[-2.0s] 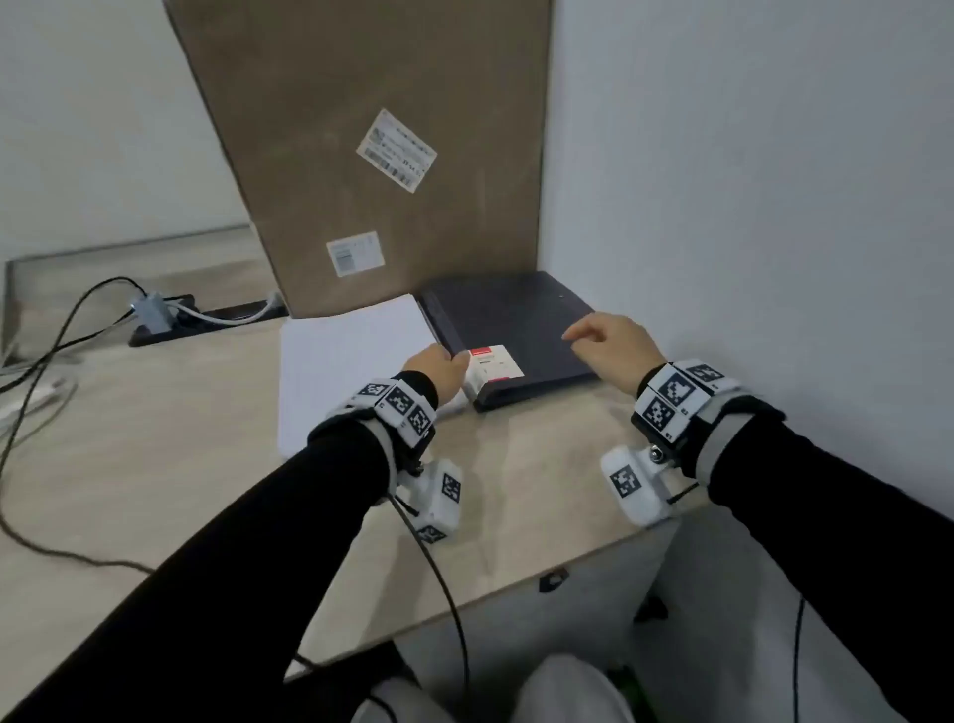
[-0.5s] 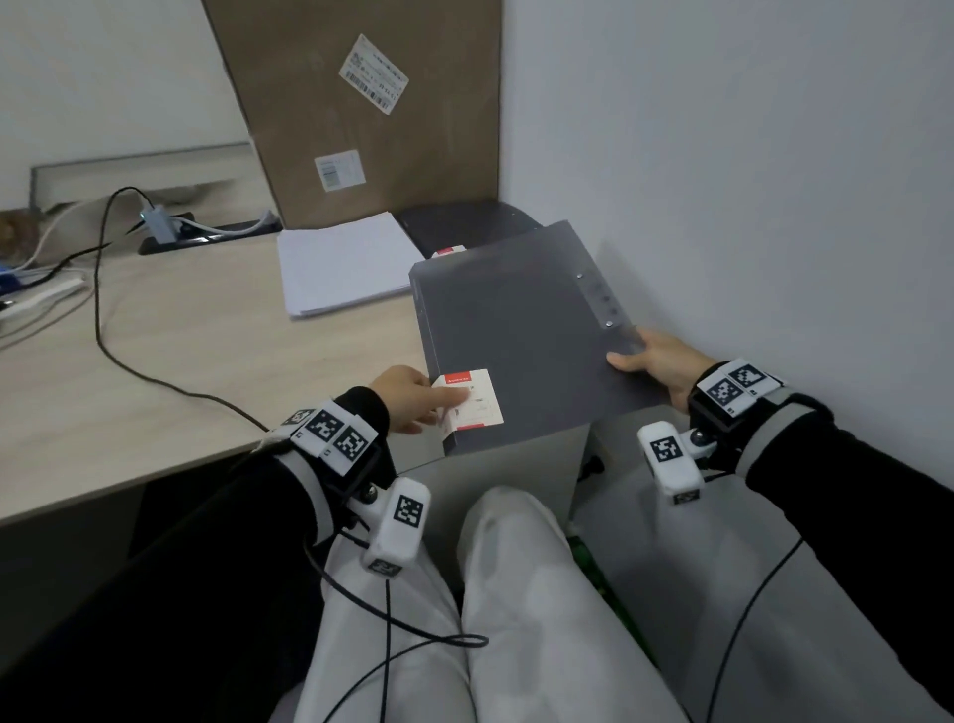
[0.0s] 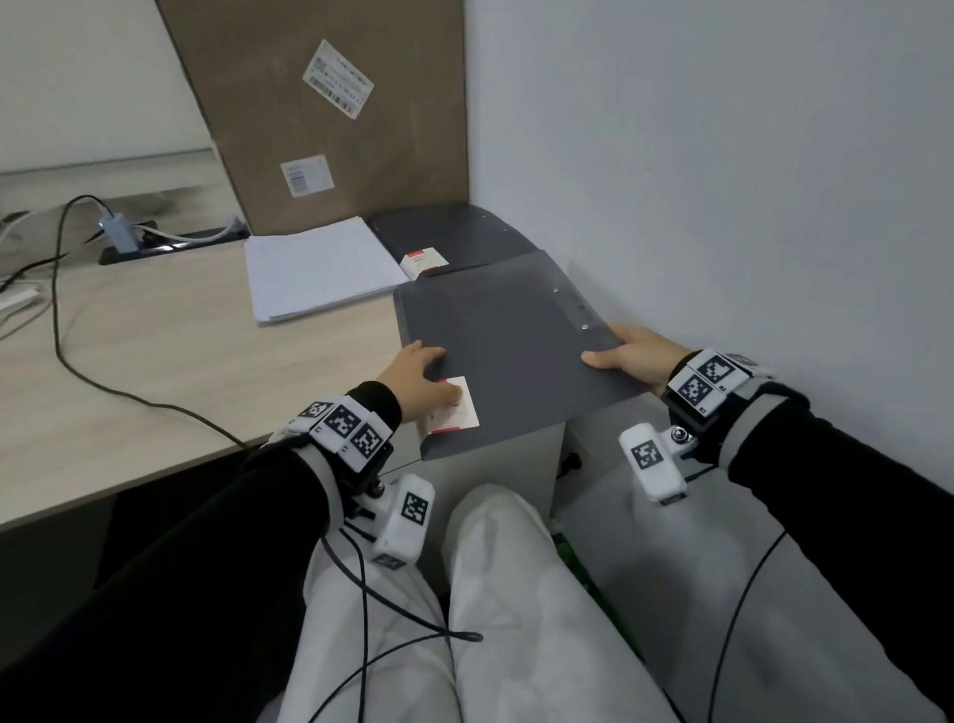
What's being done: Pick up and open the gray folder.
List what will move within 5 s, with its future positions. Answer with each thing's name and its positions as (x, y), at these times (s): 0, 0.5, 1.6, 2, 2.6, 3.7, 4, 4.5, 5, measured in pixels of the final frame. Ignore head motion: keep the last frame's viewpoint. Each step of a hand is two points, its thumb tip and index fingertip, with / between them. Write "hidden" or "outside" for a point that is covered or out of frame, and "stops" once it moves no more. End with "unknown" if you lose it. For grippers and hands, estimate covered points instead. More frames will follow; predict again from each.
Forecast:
gray folder: (510, 346) (521, 325) (409, 357) (408, 371) (365, 386) (370, 400) (362, 400) (369, 408) (353, 411)
left hand: (459, 388)/(444, 352) (469, 358)/(459, 337) (207, 406)/(229, 396) (159, 408)/(170, 431) (96, 476)/(42, 499) (131, 469)/(140, 413) (99, 372)/(132, 408) (120, 396)/(113, 405) (286, 327)/(289, 326)
right hand: (582, 358)/(571, 345) (577, 262)/(557, 245) (294, 434)/(295, 367) (325, 413)/(336, 352) (280, 454)/(266, 388) (282, 464)/(257, 398) (282, 464)/(255, 398) (270, 478)/(246, 408) (392, 358)/(395, 317)

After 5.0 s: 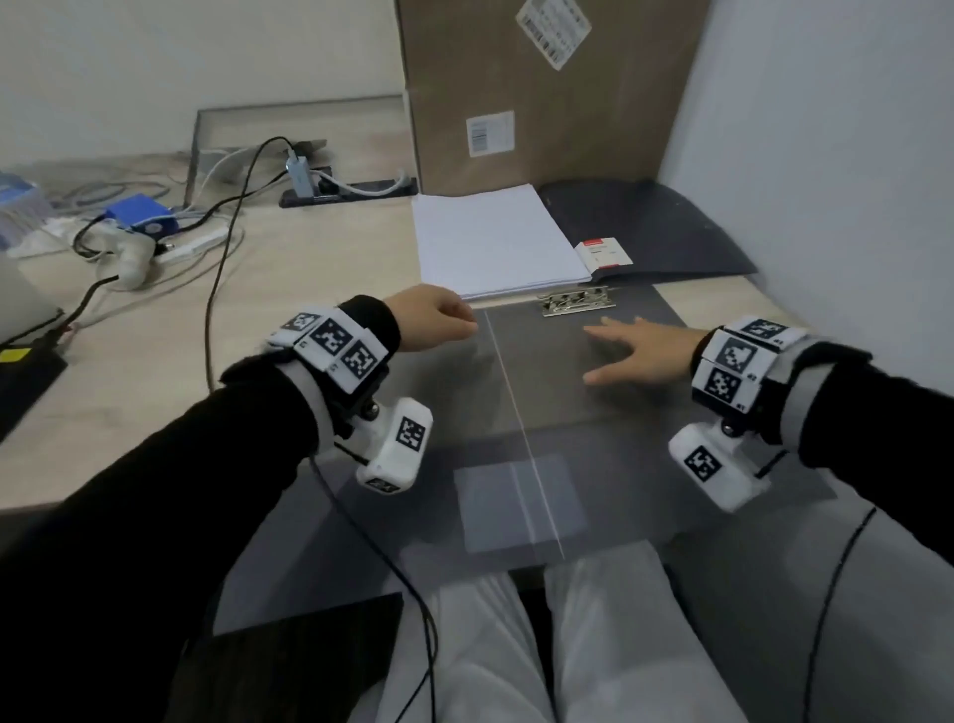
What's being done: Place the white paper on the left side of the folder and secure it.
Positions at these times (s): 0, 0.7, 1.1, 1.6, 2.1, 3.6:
gray folder: (519, 425) (515, 466) (511, 464) (513, 459) (510, 466) (520, 435)
left hand: (475, 325)/(472, 320) (538, 376)/(529, 314) (540, 373)/(532, 315) (542, 372)/(532, 317) (539, 372)/(531, 317) (435, 254)/(439, 248)
right hand: (582, 381)/(583, 326) (557, 361)/(552, 308) (533, 353)/(538, 306) (570, 294)/(569, 289) (628, 336)/(637, 295) (537, 296)/(542, 288)

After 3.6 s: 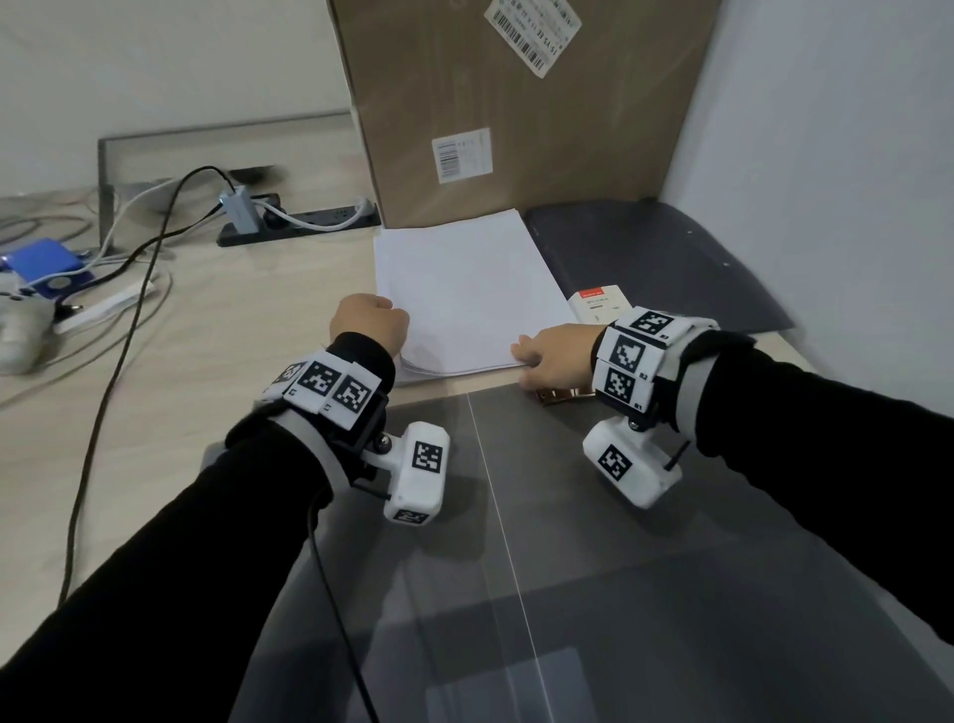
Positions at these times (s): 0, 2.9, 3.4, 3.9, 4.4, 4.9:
gray folder: (507, 559) (591, 530) (601, 544) stops
white paper sheets: (468, 292) (437, 494) (436, 517) (422, 532) (413, 549) (421, 562)
left hand: (394, 320)/(400, 308) (247, 571)/(263, 537) (253, 567)/(272, 533) (253, 567)/(269, 530) (282, 583)/(274, 516) (299, 591)/(271, 470)
right hand: (522, 376)/(528, 357) (528, 509)/(530, 473) (529, 533)/(531, 494) (517, 535)/(519, 498) (528, 535)/(516, 528) (504, 568)/(535, 444)

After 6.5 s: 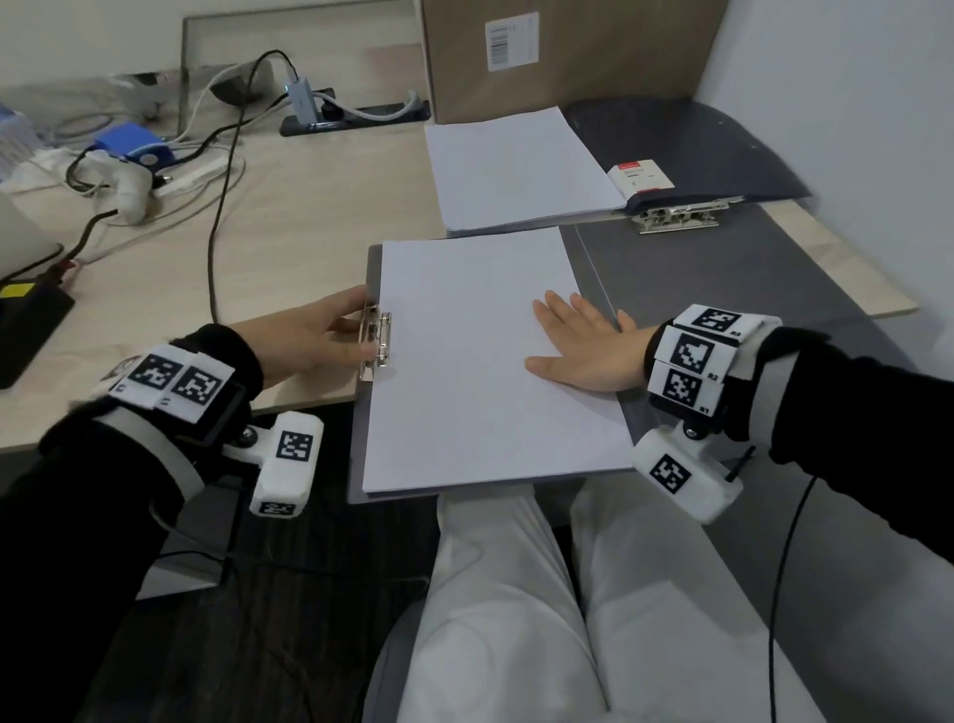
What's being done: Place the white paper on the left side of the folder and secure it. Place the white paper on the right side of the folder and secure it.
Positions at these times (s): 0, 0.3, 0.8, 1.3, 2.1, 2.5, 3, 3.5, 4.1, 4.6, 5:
white paper sheets: (517, 168) (517, 168) (517, 168) (517, 168) (524, 154) (526, 147) (530, 133) (570, 70) (529, 86) (533, 71) (701, 217)
left hand: (380, 355)/(408, 308) (378, 371)/(394, 304) (398, 270)/(388, 255) (451, 197)/(448, 213) (453, 204)/(440, 206) (469, 181)/(461, 197) (484, 148)/(473, 193) (447, 175)/(458, 138) (464, 168)/(472, 156) (483, 162)/(476, 152) (606, 235)/(617, 235)
right hand: (526, 359)/(537, 305) (527, 361)/(535, 305) (533, 316)/(537, 274) (555, 238)/(558, 214) (543, 246)/(550, 208) (541, 246)/(549, 209) (543, 230)/(548, 218) (625, 112)/(607, 120) (567, 186)/(555, 169) (609, 164)/(598, 158) (781, 248)/(761, 237)

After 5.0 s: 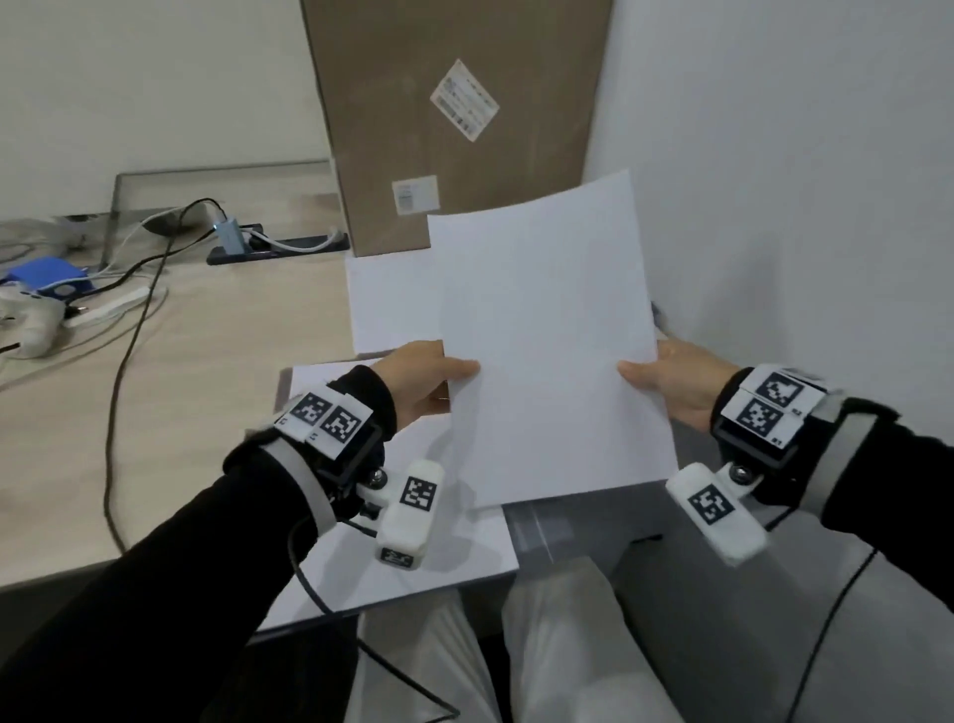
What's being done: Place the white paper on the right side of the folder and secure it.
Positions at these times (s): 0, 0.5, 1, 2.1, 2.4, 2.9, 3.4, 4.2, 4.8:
gray folder: (534, 519) (534, 519) (534, 519) (534, 519) (534, 519) (501, 463) (494, 429) (487, 434) (489, 444)
white paper sheets: (549, 350) (594, 422) (610, 445) (603, 430) (607, 429) stops
left hand: (479, 365)/(488, 364) (504, 414)/(516, 413) (515, 421)/(519, 426) (510, 418)/(515, 413) (512, 416)/(519, 413) (585, 408)/(577, 384) (664, 550)/(682, 456) (730, 566)/(746, 489) (747, 539)/(777, 513)
right hand: (619, 368)/(608, 357) (646, 425)/(648, 426) (678, 425)/(701, 428) (672, 411)/(679, 402) (677, 414)/(680, 411) (715, 421)/(708, 418) (744, 456)/(722, 451) (763, 467)/(732, 447) (755, 479)/(732, 473)

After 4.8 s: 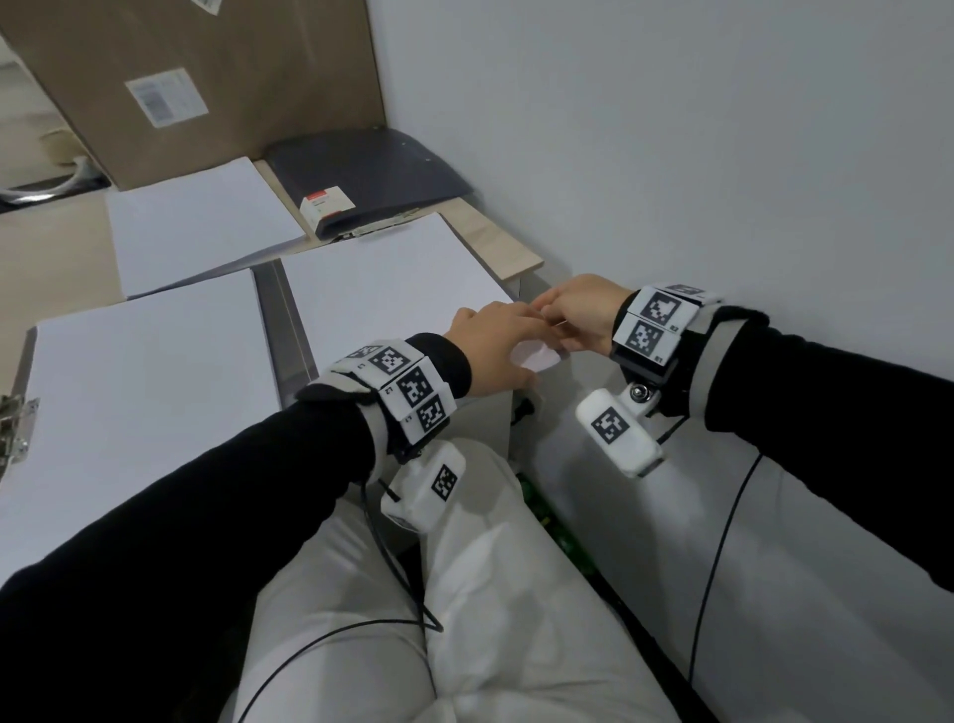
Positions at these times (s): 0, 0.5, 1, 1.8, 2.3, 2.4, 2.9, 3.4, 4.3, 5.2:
white paper sheets: (405, 306) (413, 322) (406, 329) (422, 340) (425, 340) (423, 339) (417, 339) (418, 341) (422, 332) (415, 328)
left hand: (539, 376)/(564, 346) (420, 419)/(421, 333) (372, 460)/(376, 360) (366, 222)/(367, 210) (410, 213)/(412, 197) (410, 211)/(415, 196) (349, 183)/(352, 193) (340, 239)/(322, 253) (298, 235)/(302, 241) (315, 427)/(300, 376)
right hand: (550, 323)/(526, 322) (529, 327)/(525, 324) (526, 329)/(523, 320) (412, 257)/(420, 218) (405, 275)/(421, 238) (404, 275)/(420, 239) (402, 274)/(420, 239) (402, 277)/(419, 240) (400, 251)/(427, 226) (526, 341)/(542, 343)

